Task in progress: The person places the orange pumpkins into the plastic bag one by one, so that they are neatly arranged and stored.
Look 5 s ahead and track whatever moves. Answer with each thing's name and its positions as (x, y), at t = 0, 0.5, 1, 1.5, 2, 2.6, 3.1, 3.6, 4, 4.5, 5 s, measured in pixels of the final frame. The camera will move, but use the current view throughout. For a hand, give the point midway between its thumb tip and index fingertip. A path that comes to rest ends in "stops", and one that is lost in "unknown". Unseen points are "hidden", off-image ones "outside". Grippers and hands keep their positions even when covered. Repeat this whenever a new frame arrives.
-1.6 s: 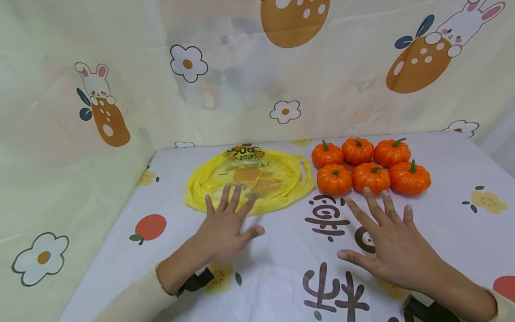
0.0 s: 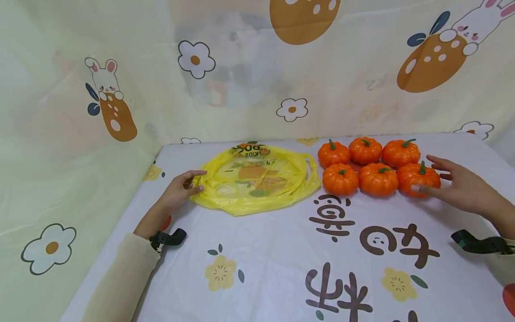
small orange pumpkin: (418, 180) (419, 180) (418, 180) (418, 179) (420, 177) (429, 170) (435, 167) (433, 167) (430, 165) (425, 167) (411, 166)
right hand: (425, 172) (422, 177) (423, 177) (423, 178) (425, 175) (435, 165) (438, 161) (437, 159) (435, 157) (429, 160) (413, 159)

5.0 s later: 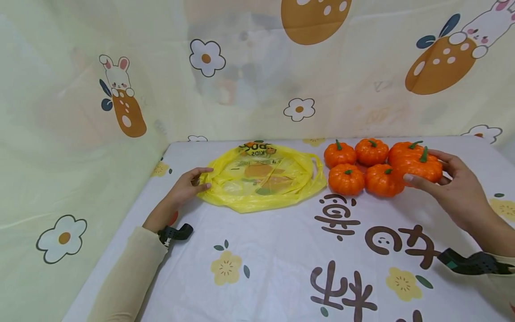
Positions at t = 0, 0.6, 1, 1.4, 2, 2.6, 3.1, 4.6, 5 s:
small orange pumpkin: (418, 167) (392, 166) (382, 165) (364, 167) (334, 169) (305, 171) (289, 169) (262, 166) (256, 164)
right hand: (420, 160) (392, 161) (383, 160) (367, 163) (338, 166) (309, 166) (294, 165) (266, 163) (261, 162)

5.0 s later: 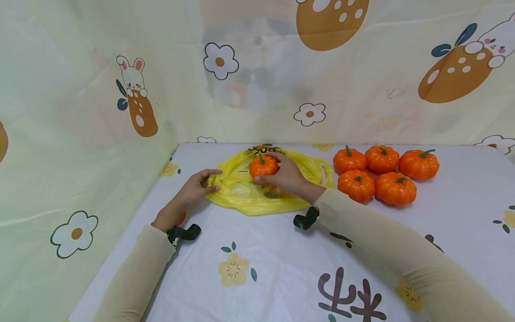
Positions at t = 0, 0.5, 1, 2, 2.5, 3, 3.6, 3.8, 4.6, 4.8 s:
small orange pumpkin: (264, 167) (260, 167) (255, 166) (246, 165) stops
right hand: (270, 165) (267, 164) (263, 163) (255, 162) (252, 163) (251, 162) (262, 160) (269, 162) (322, 183) (342, 182)

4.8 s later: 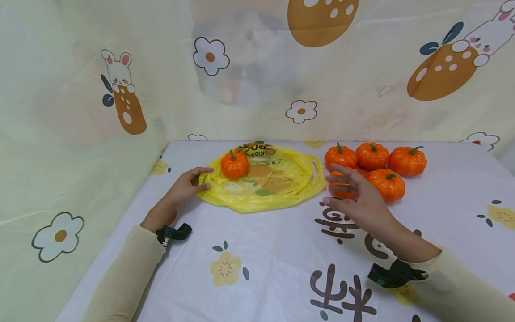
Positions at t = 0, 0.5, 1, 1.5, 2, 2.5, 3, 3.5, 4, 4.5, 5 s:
small orange pumpkin: (387, 184) (387, 184) (387, 184) (387, 184) (384, 185) (384, 185) (385, 183) (387, 176) (388, 171) (387, 171) (390, 176)
right hand: (334, 179) (394, 153) (399, 174) (391, 178) (388, 180) (388, 180) (388, 179) (391, 170) stops

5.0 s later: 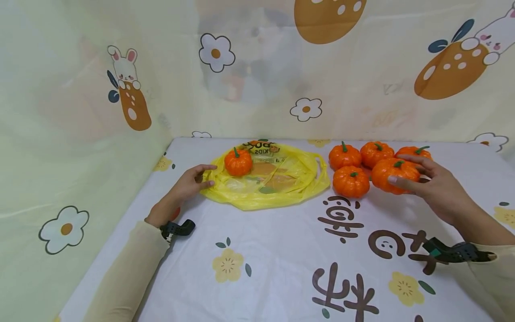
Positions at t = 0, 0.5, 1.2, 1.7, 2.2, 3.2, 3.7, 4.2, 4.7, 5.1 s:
small orange pumpkin: (395, 175) (381, 170) (366, 168) (338, 170) (309, 170) (277, 156) (271, 155) (269, 159) (265, 160) (263, 159)
right hand: (397, 167) (388, 162) (371, 159) (344, 163) (316, 162) (285, 149) (279, 148) (276, 153) (272, 153) (271, 153)

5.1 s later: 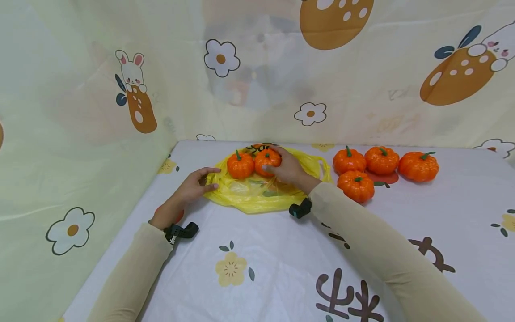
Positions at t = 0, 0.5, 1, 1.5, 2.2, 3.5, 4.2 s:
right hand: (275, 156) (275, 155) (274, 156) (276, 154) (287, 150) (360, 180) (360, 182)

